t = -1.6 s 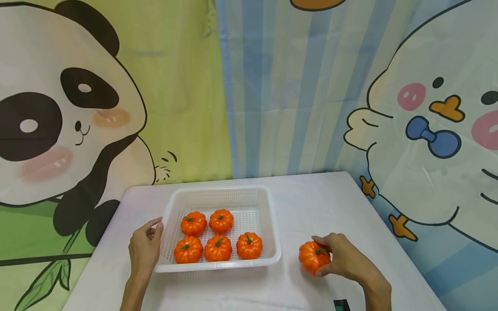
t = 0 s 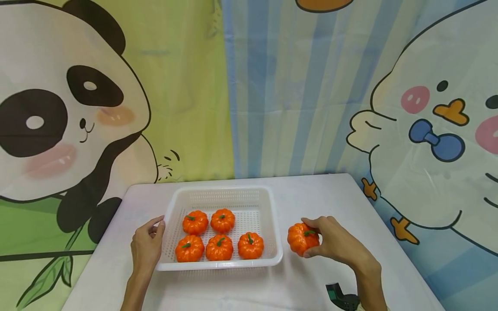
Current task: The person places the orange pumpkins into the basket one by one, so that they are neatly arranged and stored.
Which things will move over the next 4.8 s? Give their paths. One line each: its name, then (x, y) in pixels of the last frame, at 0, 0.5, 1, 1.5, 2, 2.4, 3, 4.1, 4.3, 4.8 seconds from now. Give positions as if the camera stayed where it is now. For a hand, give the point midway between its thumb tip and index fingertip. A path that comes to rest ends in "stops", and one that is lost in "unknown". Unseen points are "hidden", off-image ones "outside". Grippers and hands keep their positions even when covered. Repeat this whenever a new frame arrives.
small orange pumpkin: (303, 238) (299, 236) (290, 231) (282, 226) (269, 222) (264, 220) (259, 219) (253, 216) stops
right hand: (300, 241) (296, 236) (287, 231) (279, 227) (267, 222) (262, 220) (255, 225) (251, 220) stops

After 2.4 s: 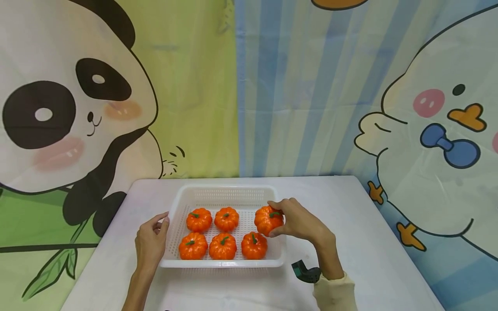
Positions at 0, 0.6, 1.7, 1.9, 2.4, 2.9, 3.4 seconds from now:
small orange pumpkin: (268, 220) (264, 219) (257, 216) stops
right hand: (267, 221) (260, 225) (255, 220) stops

